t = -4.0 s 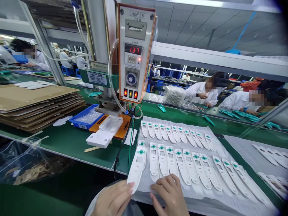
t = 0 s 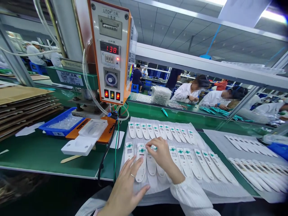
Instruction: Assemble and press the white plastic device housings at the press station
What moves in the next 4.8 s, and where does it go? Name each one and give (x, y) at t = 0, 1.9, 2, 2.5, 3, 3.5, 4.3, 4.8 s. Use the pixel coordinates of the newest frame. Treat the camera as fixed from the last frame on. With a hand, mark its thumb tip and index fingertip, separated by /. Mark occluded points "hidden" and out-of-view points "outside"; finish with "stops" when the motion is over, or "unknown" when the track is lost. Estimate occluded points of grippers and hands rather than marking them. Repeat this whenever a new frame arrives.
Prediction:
white housing with green buttons: (141, 162) (146, 160) (146, 162) (150, 159) (151, 159) (140, 156) (128, 156) (120, 156)
right hand: (147, 147)/(146, 149) (146, 144)/(145, 146) (147, 143)/(147, 148) (152, 139)/(152, 145) (152, 138)/(152, 145) (152, 139)/(149, 140) (146, 194)/(147, 196) (148, 190)/(148, 194)

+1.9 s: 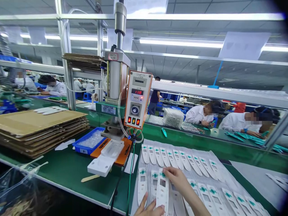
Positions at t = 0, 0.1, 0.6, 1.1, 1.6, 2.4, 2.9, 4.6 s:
white housing with green buttons: (162, 191) (163, 192) (167, 189) (167, 188) (156, 183) (143, 182) (136, 181) (135, 182)
right hand: (163, 169)/(161, 172) (164, 169)/(163, 174) (168, 164)/(169, 171) (169, 163)/(169, 171) (168, 164)/(164, 165) outside outside unknown

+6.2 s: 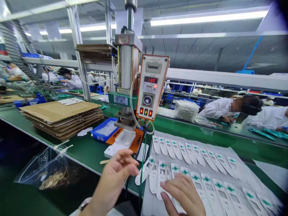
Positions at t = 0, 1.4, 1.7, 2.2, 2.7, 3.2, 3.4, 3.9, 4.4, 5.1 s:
left hand: (132, 156)/(127, 149) (164, 187)/(161, 168) (166, 192)/(168, 177) (164, 194)/(170, 183) (164, 195)/(173, 184) stops
right hand: (165, 188)/(160, 186) (183, 182)/(178, 180) (174, 167)/(175, 170) (165, 159)/(165, 162) stops

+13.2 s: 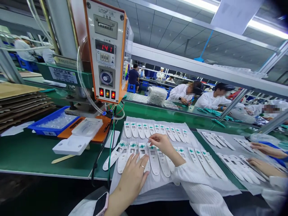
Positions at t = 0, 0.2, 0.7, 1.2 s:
right hand: (148, 138)/(149, 140) (146, 139)/(144, 139) (143, 144)/(142, 146) (142, 144)/(141, 147)

